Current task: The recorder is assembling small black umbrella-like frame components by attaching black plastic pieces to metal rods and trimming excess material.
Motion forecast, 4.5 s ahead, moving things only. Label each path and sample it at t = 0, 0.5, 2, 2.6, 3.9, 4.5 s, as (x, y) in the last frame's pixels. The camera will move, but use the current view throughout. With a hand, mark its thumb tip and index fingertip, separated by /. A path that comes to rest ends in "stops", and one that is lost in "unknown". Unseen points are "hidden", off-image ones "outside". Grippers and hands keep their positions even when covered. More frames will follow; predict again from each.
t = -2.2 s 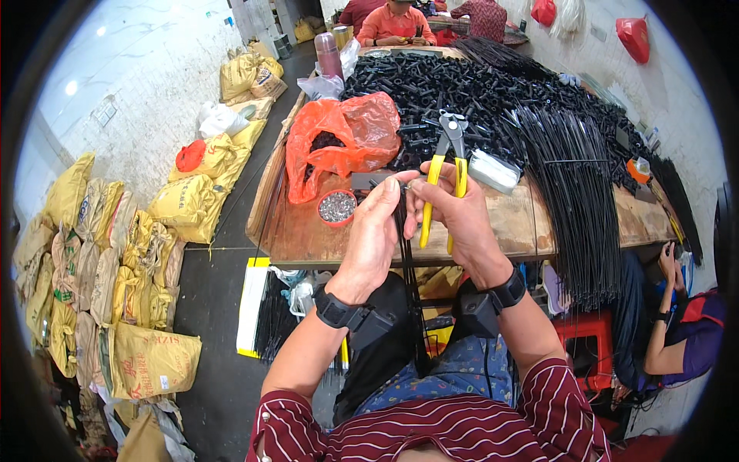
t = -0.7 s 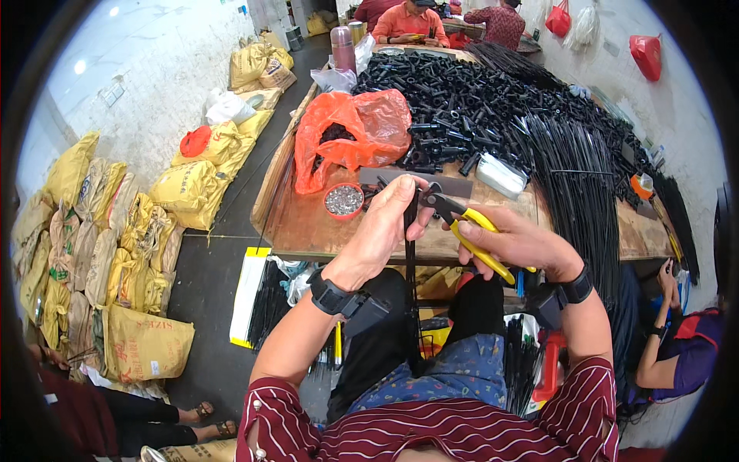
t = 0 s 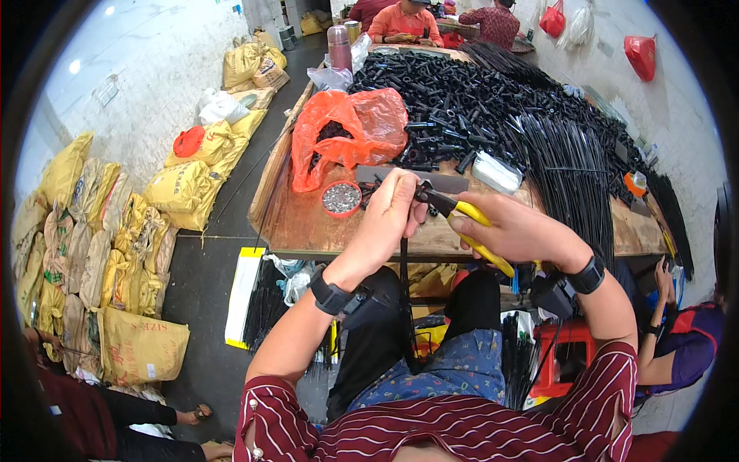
yellow-handled cutting pliers: (462, 218) (460, 212) (496, 218) stops
assembled black umbrella rib bundle: (405, 268) (404, 269) (196, 289) (265, 313) hidden hidden
left hand: (411, 174)/(424, 185) (411, 178)/(429, 192) (197, 267)/(209, 275) (279, 331)/(271, 325) (379, 317)/(378, 306) (424, 333)/(426, 320)
right hand: (459, 226)/(461, 217) (460, 228)/(464, 226) (501, 225)/(514, 209) (505, 224)/(522, 208) (533, 213)/(546, 194) (524, 218)/(535, 216)

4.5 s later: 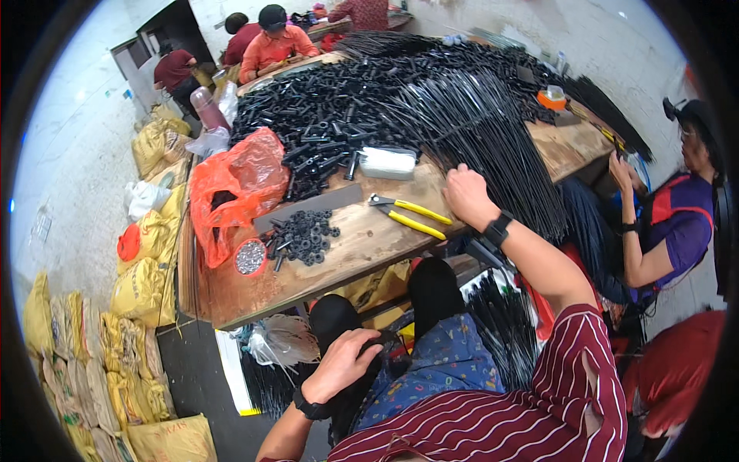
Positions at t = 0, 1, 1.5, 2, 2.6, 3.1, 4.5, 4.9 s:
bunch of loose black umbrella ribs: hidden (475, 154) (476, 151) (465, 193) (449, 194) (436, 192) (387, 231) (365, 245)
left hand: (381, 349)/(380, 336) (384, 363)/(383, 350) (384, 364)/(384, 352) (380, 363)/(380, 352) (420, 304)/(425, 294) (434, 251)/(436, 249) (391, 221)/(403, 239) (374, 231)/(383, 256)
right hand: (446, 192)/(458, 184) (482, 176)/(482, 164) (482, 167)/(486, 159) (452, 188)/(455, 196) (434, 184)/(440, 197) (424, 183)/(420, 191) (451, 177)/(457, 179) (432, 166)/(431, 160)

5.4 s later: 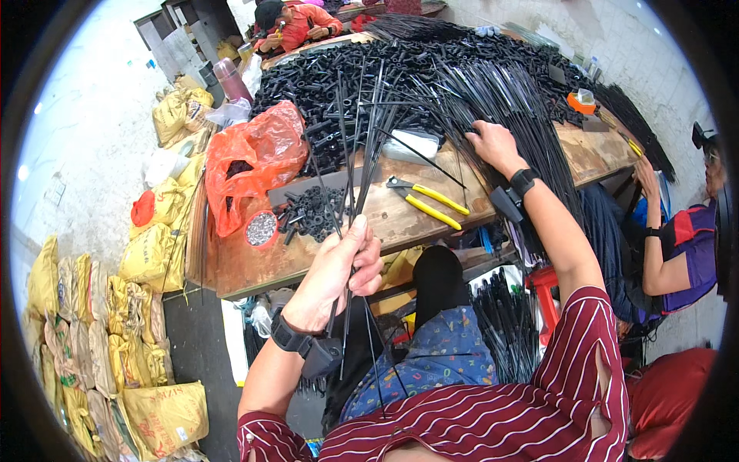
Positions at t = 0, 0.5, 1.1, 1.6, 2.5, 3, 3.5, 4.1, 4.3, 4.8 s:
bunch of loose black umbrella ribs: (350, 231) (336, 236) (350, 201) (387, 203) (447, 148) (489, 57) (485, 83) (446, 74) (418, 103) (372, 128)
left hand: (359, 214)/(362, 244) (346, 225)/(349, 260) (363, 196)/(368, 228) (407, 194)/(405, 237) (454, 313)/(449, 321) (421, 296)/(423, 299) (426, 292)/(429, 295) (413, 219)/(422, 222) (402, 149)/(403, 149) (377, 136)/(390, 147)
right hand: (468, 135)/(479, 130) (472, 123)/(485, 129) (464, 159)/(472, 156) (417, 205)/(414, 231) (431, 99)/(424, 120) outside (469, 99)/(463, 108) (459, 89)/(443, 110) (433, 139)/(417, 156) (407, 167)/(398, 182)

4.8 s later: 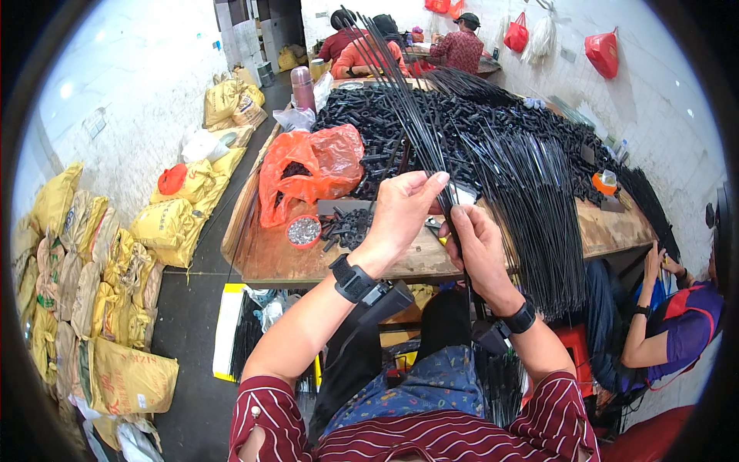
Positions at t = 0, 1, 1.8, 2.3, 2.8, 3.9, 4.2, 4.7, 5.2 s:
bunch of loose black umbrella ribs: (436, 171) (409, 191) (423, 183) (425, 186) (403, 198) (420, 221) (399, 208) (391, 202) (397, 259)
single black umbrella rib: hidden hidden hidden (461, 215) (529, 160) (512, 177) stops
left hand: (440, 178)/(446, 190) (411, 170)/(423, 165) (445, 178)/(434, 179) (441, 183)/(433, 183) (419, 169)/(424, 169) (420, 193)/(445, 206) (415, 173)/(430, 179) (415, 183)/(428, 185) (398, 283)/(408, 283)
right hand: (457, 209)/(445, 219) (485, 196)/(475, 196) (451, 216)/(440, 218) (457, 211)/(445, 214) (534, 159)/(534, 156) (428, 207)/(418, 203) (404, 178)/(393, 169) (397, 197)/(400, 199) (403, 193)/(396, 189)

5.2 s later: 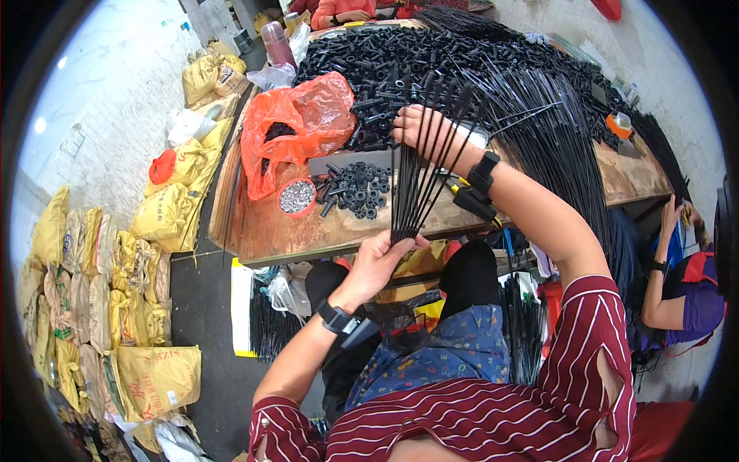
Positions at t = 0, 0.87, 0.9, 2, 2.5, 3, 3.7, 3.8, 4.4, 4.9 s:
bunch of loose black umbrella ribs: (408, 214) (409, 230) (409, 230) (411, 217) (422, 216) (419, 216) (411, 210) (414, 209) (412, 205) (414, 213)
thin silver wire: hidden hidden hidden hidden hidden hidden hidden hidden (442, 123) (377, 133)
left hand: (411, 241)/(422, 241) (415, 257)/(422, 255) (415, 257)/(421, 255) (403, 265)/(405, 216) (420, 271)/(411, 214) (428, 274)/(425, 212) (424, 261)/(426, 213) (428, 259)/(427, 205) (428, 260)/(423, 205) (432, 260)/(422, 208)
right hand: (407, 138)/(399, 133) (436, 156)/(434, 147) (438, 155)/(436, 147) (408, 172)/(414, 169) (419, 159)/(427, 162) (414, 156)/(423, 161) (435, 137)/(438, 143) (463, 124)/(463, 123) (456, 127)/(456, 128) (391, 139)/(389, 139)

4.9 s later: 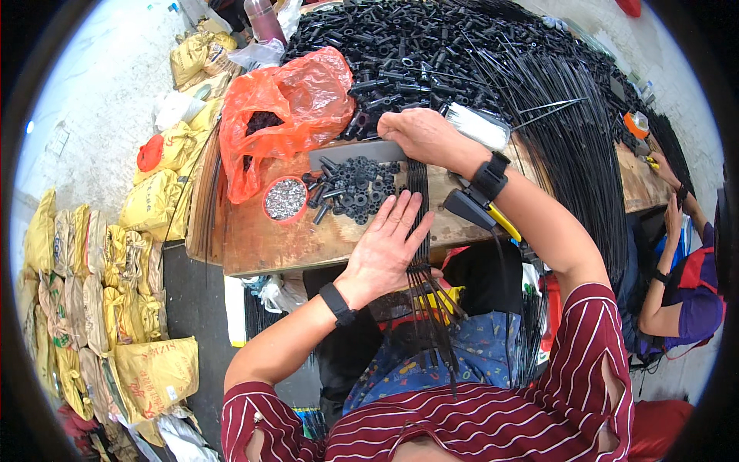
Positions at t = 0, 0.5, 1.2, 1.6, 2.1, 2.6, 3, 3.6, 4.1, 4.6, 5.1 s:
thin silver wire: (376, 122) (375, 110) (411, 111) (435, 135) (429, 134) (425, 134) (424, 134) (424, 133) (417, 132) (413, 131) (418, 133)
right hand: (393, 129)/(390, 129) (385, 110)/(385, 109) (420, 111)/(418, 113) (452, 134)/(448, 135) (445, 133)/(442, 135) (446, 133)/(439, 133) (444, 133)/(438, 133) (443, 134)/(438, 132) (432, 130)/(425, 127) (431, 132)/(416, 121) (437, 133)/(431, 130)

